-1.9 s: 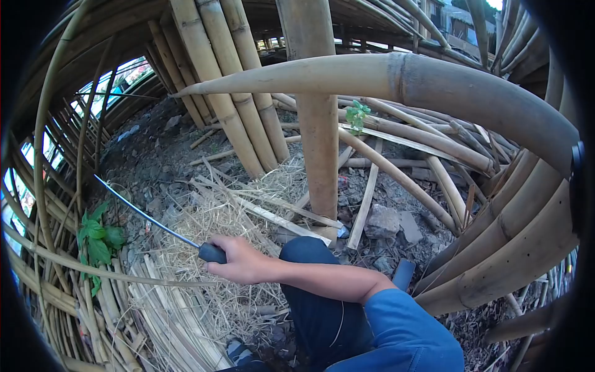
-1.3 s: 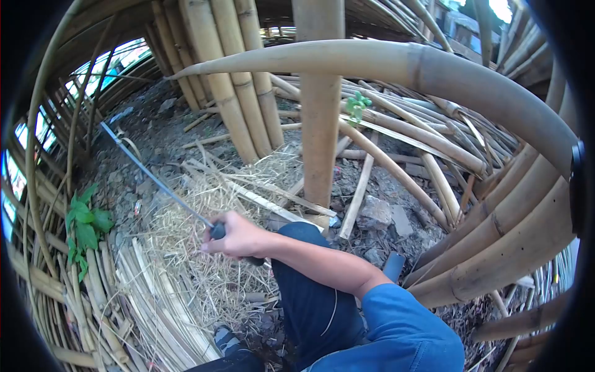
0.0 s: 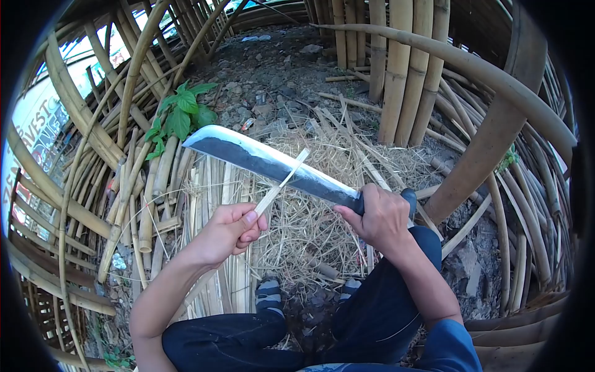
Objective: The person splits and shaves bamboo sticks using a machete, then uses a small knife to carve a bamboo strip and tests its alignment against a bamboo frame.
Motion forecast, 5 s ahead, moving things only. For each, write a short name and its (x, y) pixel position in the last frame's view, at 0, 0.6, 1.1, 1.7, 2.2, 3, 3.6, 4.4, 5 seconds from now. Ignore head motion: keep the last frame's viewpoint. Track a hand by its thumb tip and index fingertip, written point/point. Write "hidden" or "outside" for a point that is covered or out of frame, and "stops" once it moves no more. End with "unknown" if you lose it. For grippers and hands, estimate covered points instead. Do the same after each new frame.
machete with a dark handle: (284, 171) (355, 125) (359, 141) (290, 115) (202, 194) (206, 250) (217, 249) (216, 242) (218, 219)
long flat bamboo strip: (277, 189) (128, 210) (183, 150) (167, 91) (99, 160) (85, 223) (76, 232) (112, 187) (139, 158)
left hand: (255, 211)/(261, 227) (128, 13)/(144, 17) unknown
right hand: (340, 206)/(370, 199) (375, 162)/(384, 191) (379, 161)/(368, 188) (336, 181)/(313, 213) (252, 285)/(252, 284) (246, 321)/(249, 324) (266, 323)/(266, 319) (271, 326)/(264, 331) (283, 336)/(274, 328)

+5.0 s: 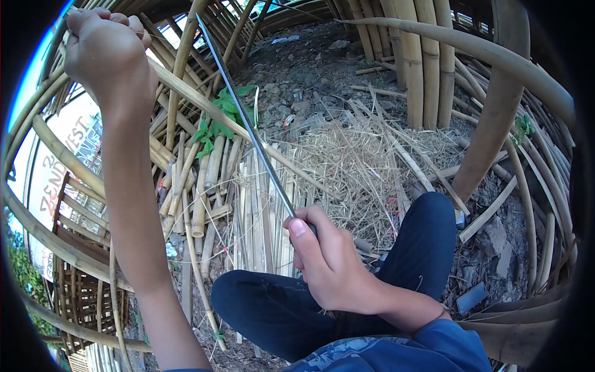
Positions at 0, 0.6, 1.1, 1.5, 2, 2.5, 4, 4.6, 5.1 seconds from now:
machete with a dark handle: (261, 152) (293, 144) (304, 160) (302, 144) (319, 166) (234, 182) (227, 182) (269, 199) (300, 214)
long flat bamboo strip: (223, 119) (263, 98) (272, 106) (275, 99) (255, 99) (212, 162) (199, 173) (216, 185) (210, 203)
right hand: (295, 222)/(295, 237) (326, 202)/(323, 220) (335, 203)/(334, 220) (337, 206)/(329, 226) (334, 206)/(321, 218) (279, 254)/(277, 251) (272, 246)/(280, 258) (291, 235)/(298, 250) (301, 234)/(306, 248)

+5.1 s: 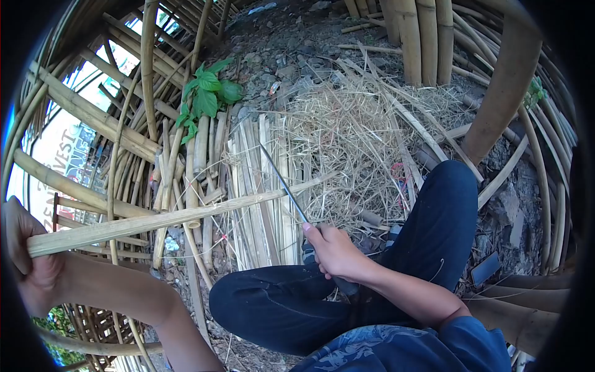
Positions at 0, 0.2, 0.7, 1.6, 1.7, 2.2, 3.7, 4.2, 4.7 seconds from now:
machete with a dark handle: (296, 203) (233, 190) (248, 197) (221, 211) (204, 218) (243, 210) (273, 187) (301, 179) (312, 179)
long flat bamboo strip: (177, 218) (181, 202) (173, 213) (174, 224) (171, 221) (176, 232) (189, 181) (202, 164) (212, 177)
right hand: (299, 228)/(308, 242) (270, 247)/(283, 253) (275, 245)/(284, 252) (263, 277)/(281, 275) (255, 286)/(273, 281) (288, 260)/(297, 258) (288, 228)/(298, 235) (309, 200)/(314, 215) (318, 196)/(323, 213)

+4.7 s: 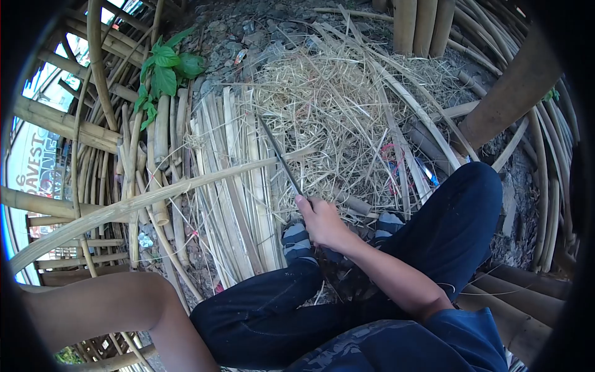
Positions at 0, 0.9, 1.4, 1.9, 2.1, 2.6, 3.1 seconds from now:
machete with a dark handle: (290, 174) (298, 174) (310, 174) (324, 181) (306, 187) (328, 193) (325, 188)
long flat bamboo strip: (158, 194) (172, 197) (177, 197) (179, 185) (177, 185) (178, 178) (173, 173)
right hand: (299, 197)/(306, 214) (304, 196)/(314, 209) (313, 192)/(322, 202) (328, 202)/(335, 209) (321, 214)/(329, 217) (329, 208)/(336, 224) (325, 214)/(331, 218)

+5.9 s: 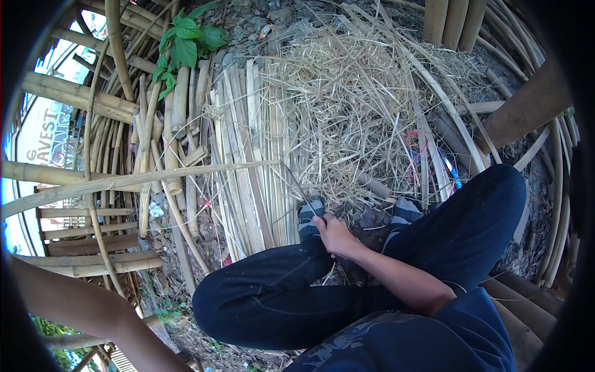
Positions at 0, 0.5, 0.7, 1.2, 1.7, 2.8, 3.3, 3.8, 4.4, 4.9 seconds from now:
machete with a dark handle: hidden (258, 195) (196, 206) (201, 220) (204, 219) (252, 202) (264, 192) (277, 182) (275, 185) (253, 191)
long flat bamboo strip: hidden (113, 186) (104, 200) (107, 233) (109, 220) (133, 220) (137, 185) (144, 148) (155, 211) (162, 198)

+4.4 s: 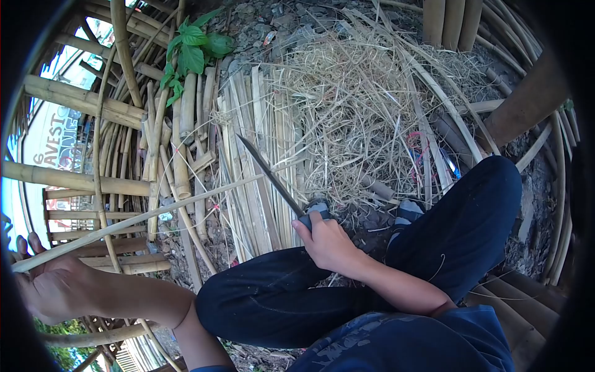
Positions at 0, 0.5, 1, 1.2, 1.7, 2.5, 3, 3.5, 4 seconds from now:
machete with a dark handle: (279, 187) (258, 193) (247, 184) (275, 182) (275, 176) (257, 175) (261, 180) (246, 188) (292, 181)
long flat bamboo strip: (165, 209) (172, 199) (172, 198) (170, 200) (170, 194) (178, 195) (177, 205) (175, 214) (174, 205)
right hand: (297, 223)/(314, 226) (293, 237)/(307, 234) (286, 232)/(297, 229) (295, 223)/(304, 224) (292, 222)/(302, 220) (288, 223)/(299, 225) (296, 220)/(306, 221) (294, 223)/(304, 224) (310, 215)/(318, 215)

